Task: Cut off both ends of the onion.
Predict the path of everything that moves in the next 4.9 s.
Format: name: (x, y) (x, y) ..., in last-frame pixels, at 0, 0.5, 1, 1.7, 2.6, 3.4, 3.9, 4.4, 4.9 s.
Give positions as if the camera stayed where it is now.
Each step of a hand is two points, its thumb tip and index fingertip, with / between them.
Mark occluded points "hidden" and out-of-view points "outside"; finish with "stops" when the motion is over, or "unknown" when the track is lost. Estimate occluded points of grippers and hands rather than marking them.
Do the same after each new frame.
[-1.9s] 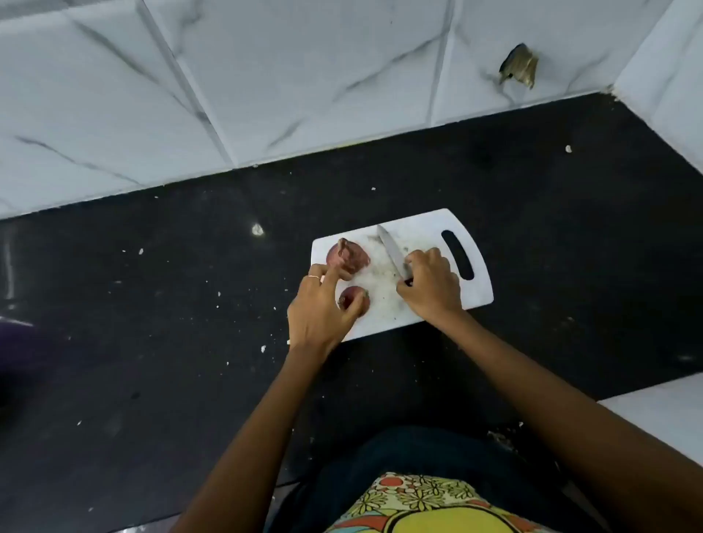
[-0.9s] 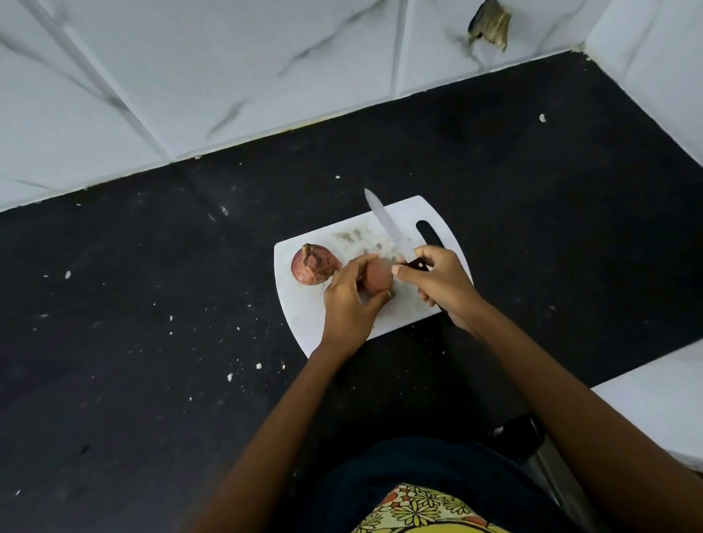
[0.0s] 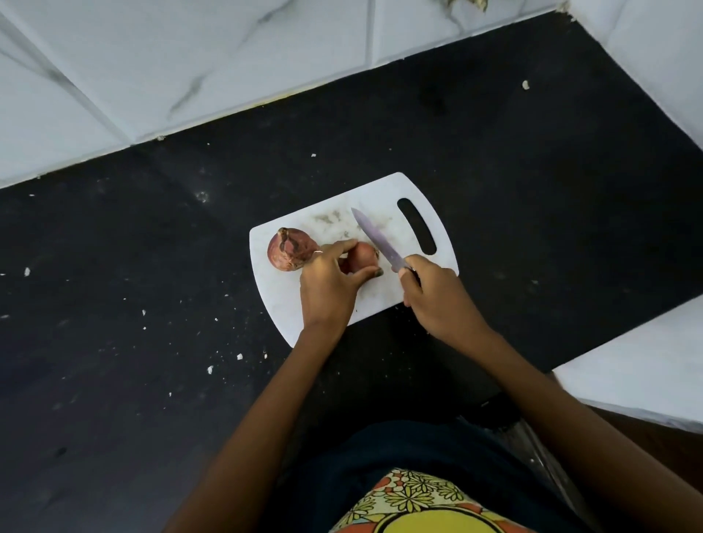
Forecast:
small red onion: (361, 258) (361, 257) (362, 256) (363, 258) (364, 257) (366, 258) (358, 263) (358, 261) (364, 275)
black-handled knife: (395, 260) (391, 260) (390, 260) (394, 268) (389, 264) (390, 266) (402, 287) (403, 257) (395, 259)
left hand: (380, 268)/(357, 242) (382, 268)/(360, 245) (383, 264)/(362, 245) (383, 266)/(360, 247) (384, 264)/(360, 248) (385, 261)/(359, 248) (373, 271)/(347, 252) (374, 270)/(350, 245) (376, 286)/(356, 257)
right hand: (400, 265)/(400, 279) (401, 265)/(401, 270) (403, 269)/(403, 269) (409, 283)/(407, 277) (401, 277)/(400, 272) (408, 284)/(403, 274) (411, 294)/(414, 307) (392, 266)/(391, 272) (372, 274)/(378, 263)

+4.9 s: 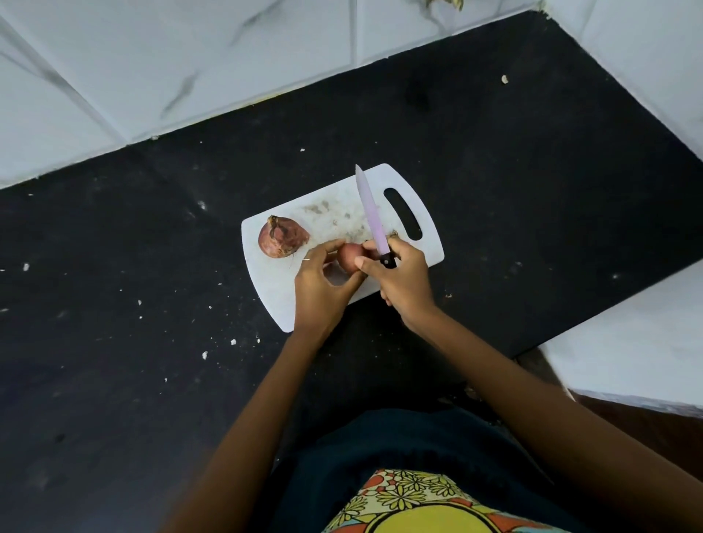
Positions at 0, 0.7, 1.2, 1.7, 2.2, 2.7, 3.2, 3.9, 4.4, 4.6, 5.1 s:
black-handled knife: (381, 242) (380, 257) (379, 258) (374, 254) (375, 254) (366, 247) (377, 257) (403, 257) (388, 257) (390, 251) (378, 237)
left hand: (364, 268)/(344, 241) (368, 262)/(345, 239) (368, 263)/(347, 238) (367, 264)/(348, 239) (370, 260)/(348, 239) (369, 262)/(347, 240) (370, 263)/(349, 238) (365, 276)/(345, 239) (364, 276)/(352, 247) (354, 260)/(339, 235) (355, 260)/(338, 227)
right hand: (359, 257)/(365, 246) (395, 274)/(382, 233) (393, 276)/(378, 236) (389, 270)/(372, 233) (392, 279)/(376, 237) (388, 281)/(372, 234) (398, 302)/(381, 251) (410, 261)/(402, 263) (362, 255)/(369, 263) (368, 258)/(370, 252) (385, 243)/(377, 257)

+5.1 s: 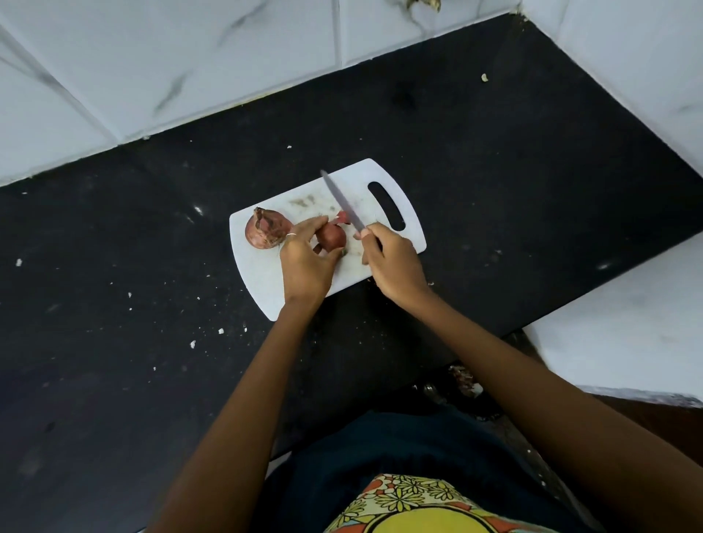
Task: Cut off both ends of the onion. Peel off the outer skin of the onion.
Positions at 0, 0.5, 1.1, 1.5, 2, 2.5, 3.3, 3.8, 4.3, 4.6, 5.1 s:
small red onion: (332, 237) (336, 240) (337, 239) (323, 238) (319, 246) (317, 244) (317, 249) (326, 245) (316, 246) (314, 251) (325, 263)
black-handled knife: (358, 224) (345, 222) (341, 218) (347, 227) (342, 216) (370, 188) (317, 245) stops
onion end trimmings: (343, 218) (343, 218) (343, 218) (343, 218) (345, 233) (374, 213) (369, 214) (375, 228) (342, 286) (335, 320) (335, 315)
left hand: (339, 250)/(322, 218) (342, 255)/(332, 220) (344, 255)/(332, 221) (337, 251)/(315, 226) (337, 257)/(311, 234) (335, 256)/(311, 232) (333, 259)/(303, 239) (341, 256)/(313, 234) (331, 259)/(305, 229) (327, 267)/(304, 233) (339, 287)/(320, 248)
right hand: (366, 231)/(359, 245) (363, 237)/(363, 240) (369, 238)/(363, 234) (365, 239)/(366, 245) (340, 243)/(351, 230) (373, 218)/(384, 213) (372, 220)/(374, 203) (392, 229)/(380, 231) (347, 288)/(340, 289) (337, 317)/(333, 315) (347, 256)/(342, 248)

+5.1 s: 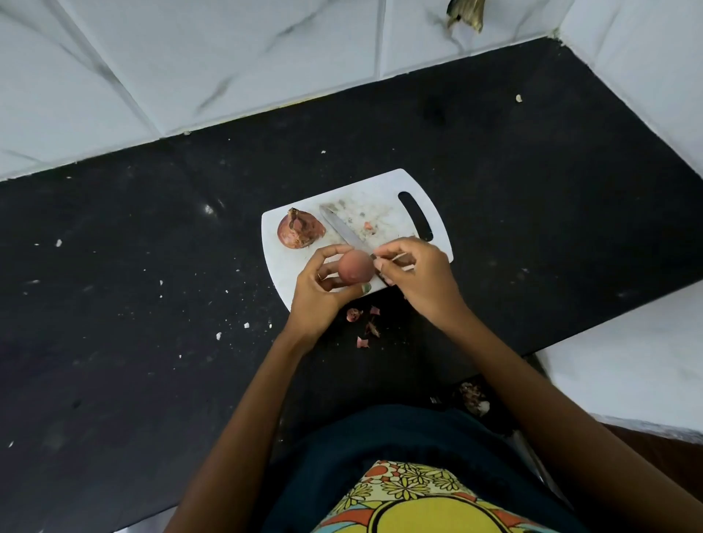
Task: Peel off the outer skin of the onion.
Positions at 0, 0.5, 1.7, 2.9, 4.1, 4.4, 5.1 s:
small red onion: (356, 267) (351, 270) (354, 283) (349, 276) stops
left hand: (367, 292)/(352, 252) (361, 293)/(355, 251) (360, 303)/(362, 268) (355, 300)/(350, 244) (348, 277)/(355, 251) (351, 282)/(355, 254) (343, 275)/(344, 257)
right hand: (378, 262)/(374, 254) (357, 276)/(352, 251) (391, 249)/(383, 259) (373, 257)/(374, 254) (370, 256)/(366, 253) (375, 258)/(377, 247) (360, 273)/(360, 256)

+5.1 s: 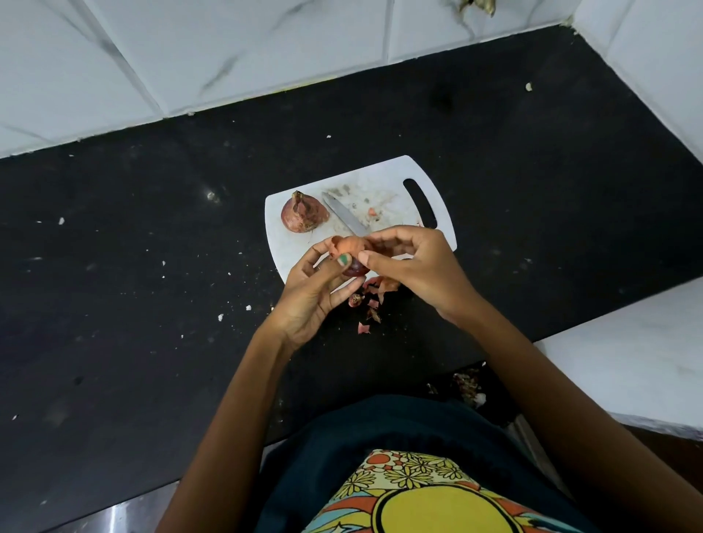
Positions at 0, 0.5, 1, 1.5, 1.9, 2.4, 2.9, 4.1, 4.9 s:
small red onion: (354, 255) (359, 265) (370, 274) (344, 249) (351, 251) (355, 253) (338, 250) (351, 251) (345, 254)
left hand: (347, 258)/(348, 241) (367, 281)/(351, 228) (373, 290)/(364, 230) (337, 242)/(347, 237) (341, 239)/(354, 243) (339, 242)/(361, 249) (326, 245)/(342, 243) (346, 251)/(348, 243) (341, 253)/(343, 246)
right hand: (364, 256)/(365, 240) (354, 258)/(355, 229) (372, 236)/(372, 233) (376, 236)/(378, 244) (361, 252)/(359, 236) (378, 245)/(370, 238) (391, 265)/(405, 261) (364, 248)/(365, 234) (358, 253)/(364, 242)

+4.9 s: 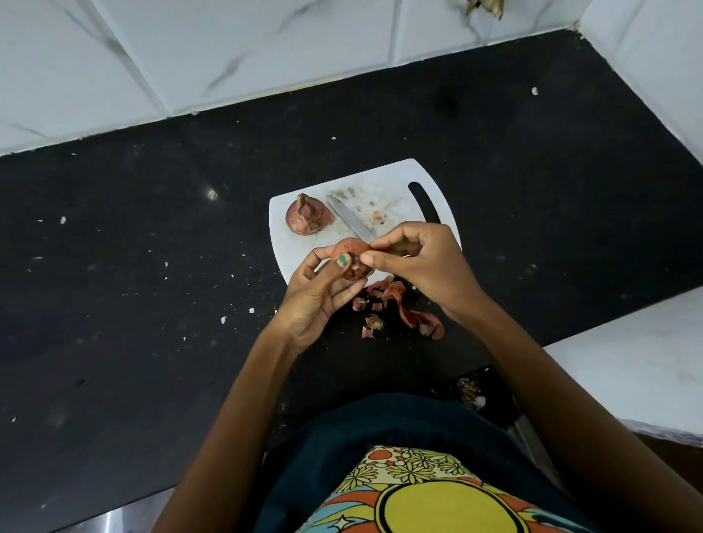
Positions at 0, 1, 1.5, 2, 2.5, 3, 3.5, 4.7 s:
small red onion: (351, 258) (358, 261) (360, 262) (362, 266) (358, 271) (354, 266) (356, 268) (364, 277)
left hand: (348, 257)/(348, 250) (352, 259)/(352, 251) (348, 257)/(363, 253) (360, 264)/(369, 254) (357, 267)/(364, 257) (346, 258)/(358, 257) (352, 262)/(365, 249) (363, 273)/(371, 251)
right hand: (364, 257)/(370, 247) (376, 256)/(380, 253) (395, 278)/(389, 278) (372, 270)/(373, 246) (373, 274)/(373, 257) (383, 274)/(382, 258) (390, 261)/(381, 252) (385, 266)/(378, 258)

